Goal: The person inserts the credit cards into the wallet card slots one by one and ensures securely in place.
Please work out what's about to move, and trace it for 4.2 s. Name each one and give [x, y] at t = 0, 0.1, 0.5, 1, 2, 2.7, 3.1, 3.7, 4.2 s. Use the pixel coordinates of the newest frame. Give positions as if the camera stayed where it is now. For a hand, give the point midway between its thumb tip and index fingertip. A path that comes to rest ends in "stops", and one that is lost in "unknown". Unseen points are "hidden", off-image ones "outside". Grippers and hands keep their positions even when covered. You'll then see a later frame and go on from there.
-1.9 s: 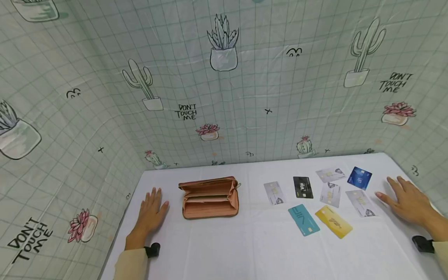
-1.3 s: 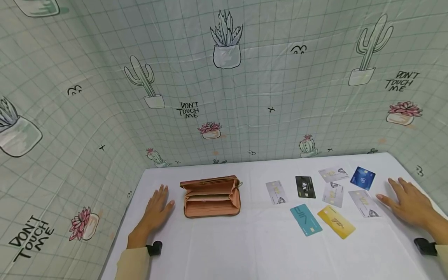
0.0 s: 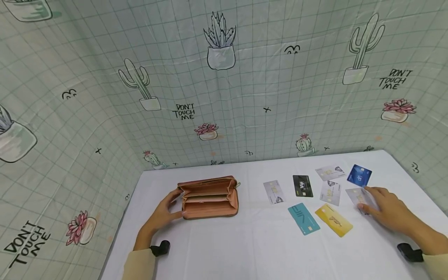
silver-white card: [360, 201] [360, 201] [361, 201] [359, 201] [356, 201] [357, 203] [357, 203] [347, 197] [332, 194]
right hand: [360, 195] [360, 196] [358, 197] [358, 198] [359, 199] [362, 198] [363, 195] [353, 189] [338, 186]

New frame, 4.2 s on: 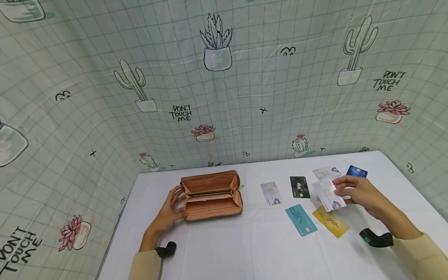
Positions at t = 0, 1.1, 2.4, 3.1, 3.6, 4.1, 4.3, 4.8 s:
silver-white card: [329, 194] [286, 185] [229, 168] [209, 168] [202, 172] [200, 176] stops
right hand: [335, 187] [289, 177] [235, 162] [212, 162] [207, 167] [203, 170] stops

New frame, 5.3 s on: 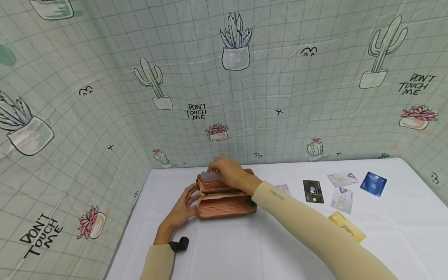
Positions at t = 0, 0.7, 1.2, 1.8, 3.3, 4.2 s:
right hand: [214, 171] [213, 173] [216, 172] [217, 176] [268, 176] [323, 189]

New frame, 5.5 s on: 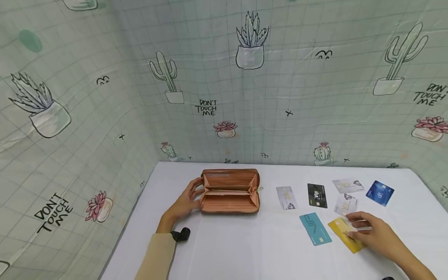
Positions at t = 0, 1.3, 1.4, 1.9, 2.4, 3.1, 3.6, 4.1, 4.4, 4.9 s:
yellow card: [347, 235] [347, 234] [347, 234] [345, 216] [322, 199] [281, 179] [253, 171] [234, 169] [227, 169] [222, 169]
right hand: [346, 222] [345, 224] [346, 222] [343, 205] [322, 190] [283, 170] [257, 164] [237, 163] [230, 164] [226, 166]

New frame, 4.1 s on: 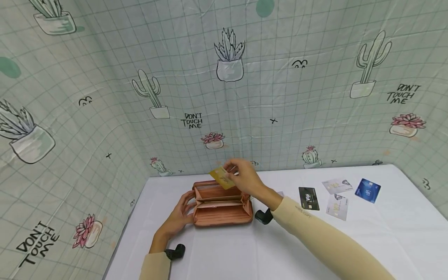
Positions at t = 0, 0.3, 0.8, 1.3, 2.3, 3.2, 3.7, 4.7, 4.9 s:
yellow card: [223, 178] [216, 179] [212, 180] [210, 183] [208, 185] [207, 186] stops
right hand: [226, 172] [219, 174] [216, 175] [214, 178] [208, 179] [206, 184] [207, 185] stops

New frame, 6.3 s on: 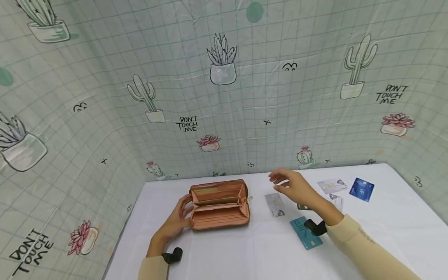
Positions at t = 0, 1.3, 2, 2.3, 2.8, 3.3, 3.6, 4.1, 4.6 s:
teal VIP card: [306, 233] [306, 233] [305, 232] [302, 230] [302, 229] [295, 212] [288, 203] [274, 188] [259, 178]
right hand: [272, 181] [315, 224] [305, 228] [304, 228] [306, 222] [301, 208] [295, 198] [281, 186] [267, 176]

